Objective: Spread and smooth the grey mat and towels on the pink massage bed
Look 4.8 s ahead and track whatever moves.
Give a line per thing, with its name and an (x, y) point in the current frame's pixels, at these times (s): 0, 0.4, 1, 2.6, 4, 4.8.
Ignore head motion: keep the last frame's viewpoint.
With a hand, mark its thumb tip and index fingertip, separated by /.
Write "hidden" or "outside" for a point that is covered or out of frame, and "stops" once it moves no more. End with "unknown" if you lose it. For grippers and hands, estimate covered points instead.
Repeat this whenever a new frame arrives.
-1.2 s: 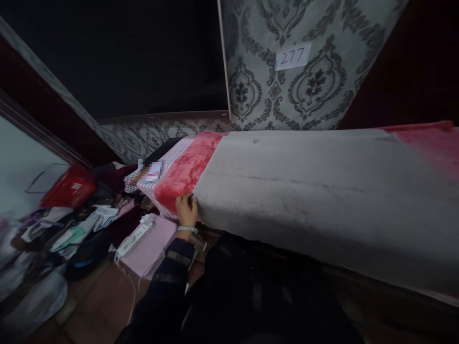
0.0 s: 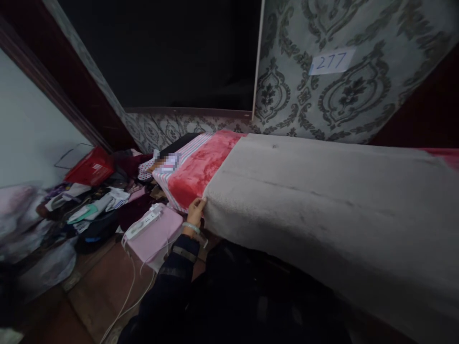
grey plush mat: (319, 199) (325, 204) (319, 197) (308, 193) stops
left hand: (207, 198)/(204, 203) (204, 193)/(203, 198) (260, 191)/(259, 177) (248, 147)/(250, 141) (218, 177)/(218, 170) (252, 194)/(249, 181)

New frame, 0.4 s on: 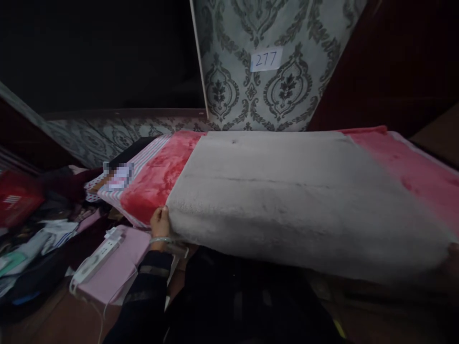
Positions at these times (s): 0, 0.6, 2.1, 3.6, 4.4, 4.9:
grey plush mat: (281, 191) (274, 187) (268, 184) stops
left hand: (166, 206)/(167, 212) (224, 192)/(222, 178) (210, 147)/(211, 142) (181, 185)/(182, 176) (218, 196)/(214, 184) (215, 205)/(210, 189)

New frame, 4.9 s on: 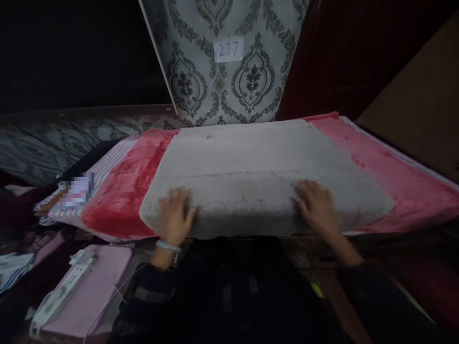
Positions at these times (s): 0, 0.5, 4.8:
left hand: (194, 207)/(188, 190) (212, 216)/(211, 190) unknown
right hand: (298, 197)/(297, 179) (282, 212)/(278, 188) unknown

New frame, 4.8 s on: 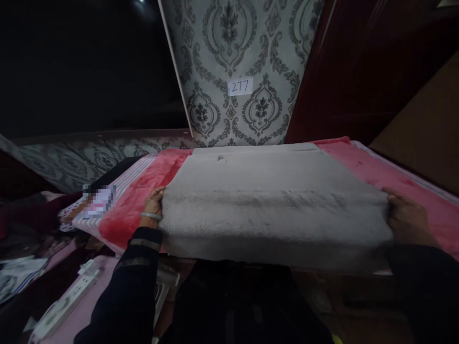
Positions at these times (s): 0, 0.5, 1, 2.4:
grey plush mat: hidden (269, 202) (269, 201) (263, 193)

